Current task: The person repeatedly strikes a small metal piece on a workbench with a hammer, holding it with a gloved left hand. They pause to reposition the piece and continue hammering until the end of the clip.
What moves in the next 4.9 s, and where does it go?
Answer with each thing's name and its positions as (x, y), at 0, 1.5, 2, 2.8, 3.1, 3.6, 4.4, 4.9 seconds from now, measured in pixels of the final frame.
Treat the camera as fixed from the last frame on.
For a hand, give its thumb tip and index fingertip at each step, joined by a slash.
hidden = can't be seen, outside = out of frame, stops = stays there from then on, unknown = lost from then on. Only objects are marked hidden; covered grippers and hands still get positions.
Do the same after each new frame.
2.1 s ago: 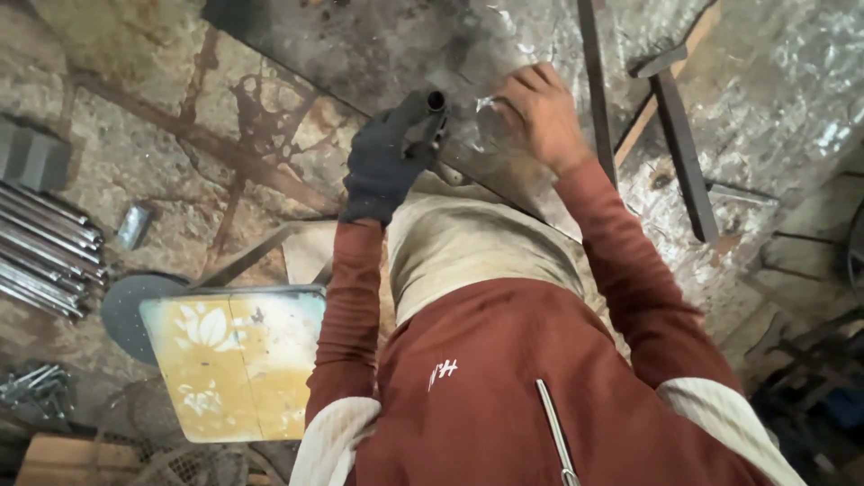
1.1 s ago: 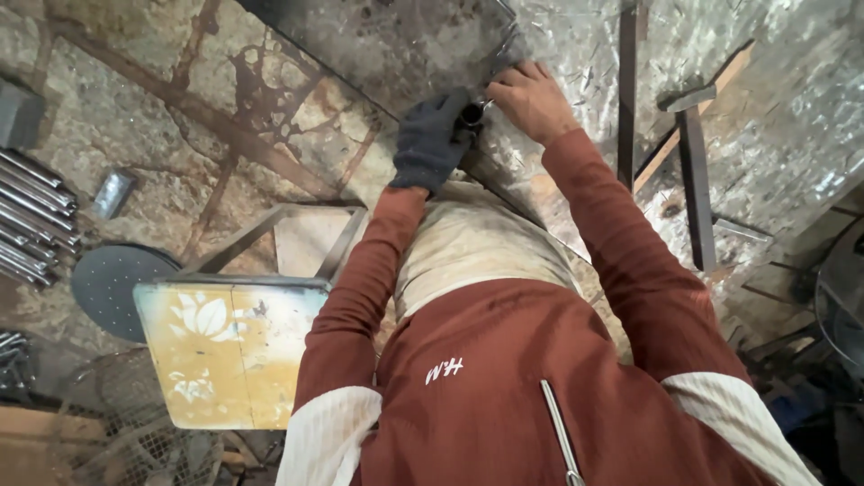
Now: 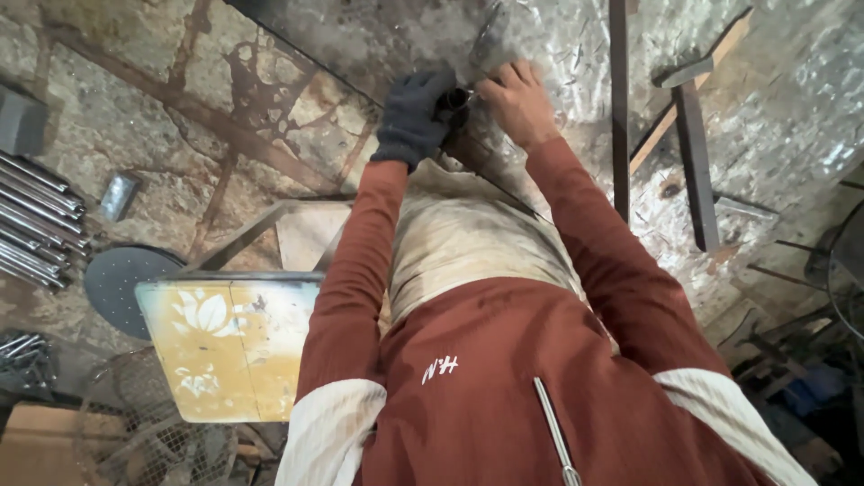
long flat steel bar: (620, 101) (609, 150) (608, 197) (601, 183) (599, 167) (604, 166) (600, 167) (598, 161)
bent wire ring clamp: (464, 96) (462, 101) (467, 106) hidden hidden (473, 106) (477, 107) (486, 101)
left hand: (450, 110)/(452, 79) (447, 106)/(451, 78) (467, 121)/(469, 75) (466, 113)/(480, 75) (465, 107)/(479, 69) (468, 105)/(480, 72) (474, 108)/(484, 74) (474, 97)/(485, 73)
right hand: (491, 97)/(481, 90) (613, 179)/(612, 180) (605, 213)/(629, 215) (589, 192)/(614, 175) (584, 171)/(613, 155) (593, 173)/(618, 155) (591, 173)/(616, 160) (590, 168)/(621, 149)

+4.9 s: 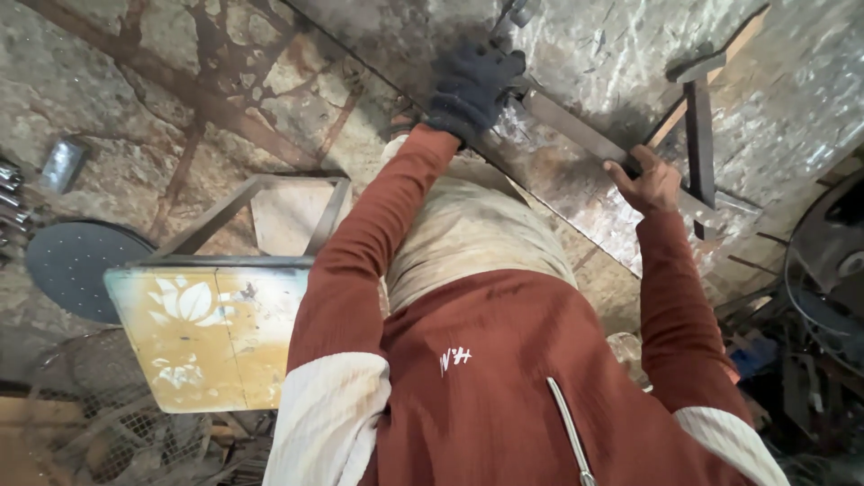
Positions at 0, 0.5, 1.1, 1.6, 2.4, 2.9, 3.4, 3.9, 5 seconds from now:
long flat steel bar: (621, 159) (632, 158) (623, 145) (620, 161) (628, 132) (678, 155) (629, 169) (628, 162) (601, 162)
bent wire ring clamp: (516, 90) (515, 94) (513, 99) (492, 104) (485, 106) (488, 109) (492, 102) (489, 95) (491, 108)
left hand: (503, 85)/(518, 61) (507, 83)/(518, 69) (510, 100)/(524, 76) (480, 106)/(494, 73) (472, 93)/(476, 79) (476, 92)/(481, 77) (479, 95)/(487, 77) (477, 87)/(483, 72) (477, 108)/(487, 91)
right hand: (604, 167)/(638, 150) (609, 163)/(636, 150) (606, 158)/(632, 145) (584, 161)/(616, 156) (590, 137)/(624, 125) (645, 154)/(677, 151) (595, 167)/(624, 161) (594, 159)/(623, 158) (575, 168)/(597, 160)

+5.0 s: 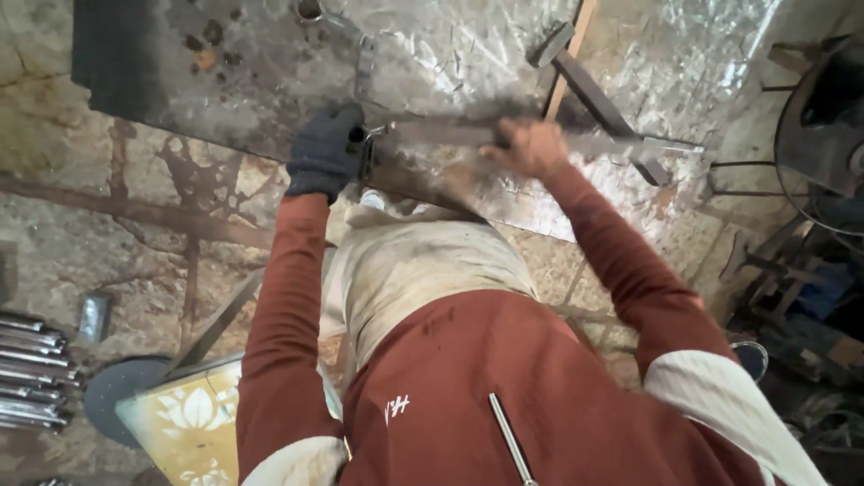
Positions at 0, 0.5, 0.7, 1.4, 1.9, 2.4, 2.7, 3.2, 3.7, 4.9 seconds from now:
long flat steel bar: (513, 138) (524, 160) (524, 160) (516, 149) (512, 129) (511, 126) (506, 145) (504, 141) (497, 138) (508, 164)
hammer with dark metal handle: (603, 108) (609, 121) (609, 92) (667, 24) stops
wooden stick: (570, 57) (570, 57) outside (602, 7) (602, 7) (602, 7) (602, 7) (602, 7) (602, 7) hidden
bent wire ring clamp: (370, 132) (367, 135) (370, 128) (377, 127) (386, 124) (391, 124) (400, 122) (397, 120) (390, 125) (391, 103)
left hand: (358, 137)/(359, 119) (353, 141)/(357, 118) (358, 136)/(359, 116) (354, 125)/(357, 109) (368, 132)/(361, 110) (363, 131)/(364, 116) (366, 115)/(366, 107) (361, 117)/(364, 109) (360, 124)/(361, 117) (383, 124)/(379, 73)
right hand: (483, 155)/(505, 138) (557, 105)/(583, 61) (574, 80)/(586, 30) (528, 177)/(531, 143) (532, 149)/(527, 121) (511, 147)/(525, 128) (502, 161)/(516, 145) (497, 162)/(512, 142) (483, 153)/(504, 129) (467, 153)/(496, 146)

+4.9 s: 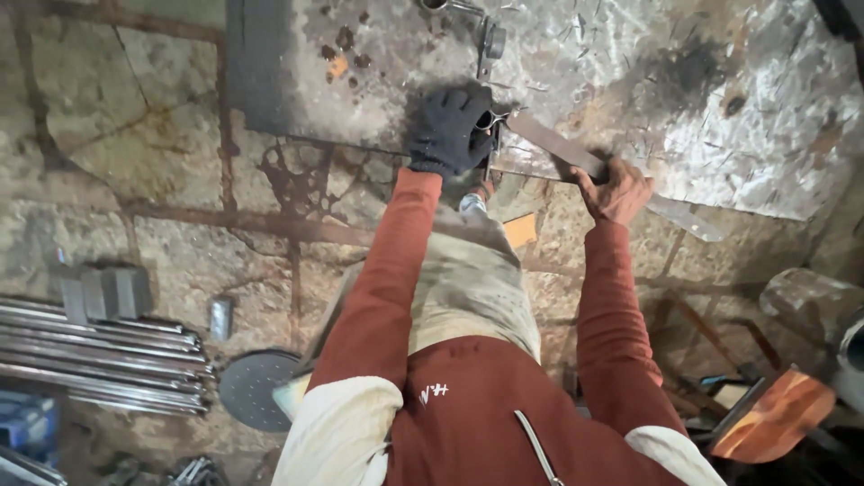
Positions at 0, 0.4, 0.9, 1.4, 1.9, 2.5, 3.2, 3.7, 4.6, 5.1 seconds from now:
long flat steel bar: (610, 178) (599, 187) (565, 207) (558, 209) (556, 214) (553, 209) (555, 219) (554, 220) (556, 216) (543, 218)
bent wire ring clamp: (494, 119) (496, 112) (495, 110) (514, 106) stops
left hand: (488, 141)/(489, 94) (486, 130)/(487, 93) (483, 124)/(481, 86) (519, 189)/(561, 149) (544, 160)/(555, 159) (550, 156)/(554, 159) (536, 161)/(560, 163) (499, 163)/(518, 154) (551, 153)/(561, 148) (549, 156)/(548, 158)
right hand: (567, 167)/(599, 160) (559, 173)/(588, 177) (537, 186)/(562, 205) (531, 187)/(554, 212) (534, 186)/(551, 214) (533, 183)/(547, 213) (534, 199)/(549, 223) (534, 201)/(549, 225) (549, 239)/(555, 255) (532, 243)/(541, 262)

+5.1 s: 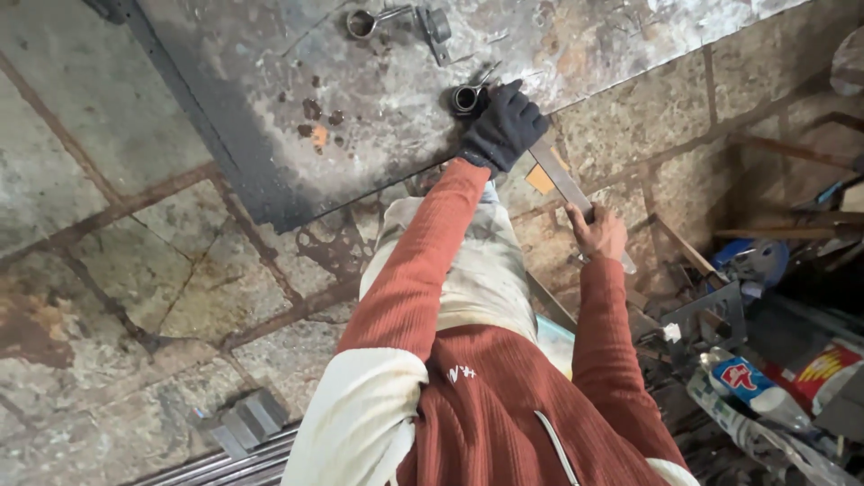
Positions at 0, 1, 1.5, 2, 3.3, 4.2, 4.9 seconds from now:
long flat steel bar: (564, 182) (566, 188) (581, 190) (578, 193) (588, 200) (573, 216) (628, 246)
left hand: (535, 127)/(536, 129) (549, 177)/(572, 171) (551, 182)/(578, 168) (562, 172)/(582, 162) (550, 134)/(552, 136) (552, 141)/(547, 146) (520, 194)/(515, 164)
right hand: (566, 208)/(587, 217) (578, 219)/(595, 230) (593, 220)/(612, 230) (593, 224)/(609, 231) (583, 216)/(603, 229) (569, 234)/(586, 248) (631, 276)/(646, 283)

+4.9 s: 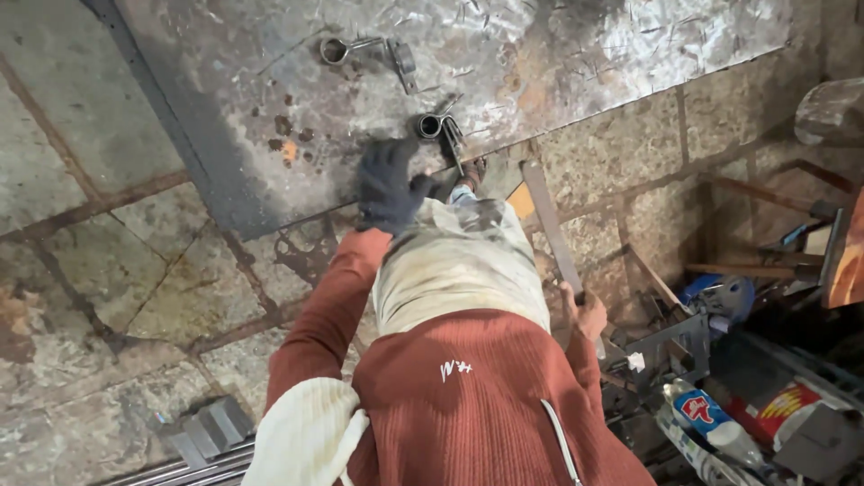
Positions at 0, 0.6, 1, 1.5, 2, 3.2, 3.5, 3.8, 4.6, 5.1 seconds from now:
long flat steel bar: (562, 254) (576, 202) (574, 181) (570, 159) (578, 158) (587, 123) (587, 125) (593, 121) (597, 104) (581, 110)
bent wire ring clamp: (439, 120) (442, 133) (440, 135) (448, 121) (451, 118) (449, 101) (444, 101) (448, 97) (455, 110) (431, 104)
left hand: (431, 176)/(420, 142) (446, 161)/(434, 115) (448, 149)/(434, 119) (458, 144)/(438, 99) (462, 132)/(433, 94) (457, 139)/(437, 106) (456, 134)/(423, 109) (463, 135)/(434, 101) (434, 118)/(428, 105) (435, 127)/(422, 123)
right hand: (561, 282)/(578, 293) (581, 236)/(598, 249) (591, 213)/(613, 204) (592, 185)/(613, 187) (598, 184)/(617, 187) (611, 163)/(627, 166) (606, 168)/(618, 182) (612, 164)/(627, 179) (619, 148)/(637, 159) (606, 152)/(619, 156)

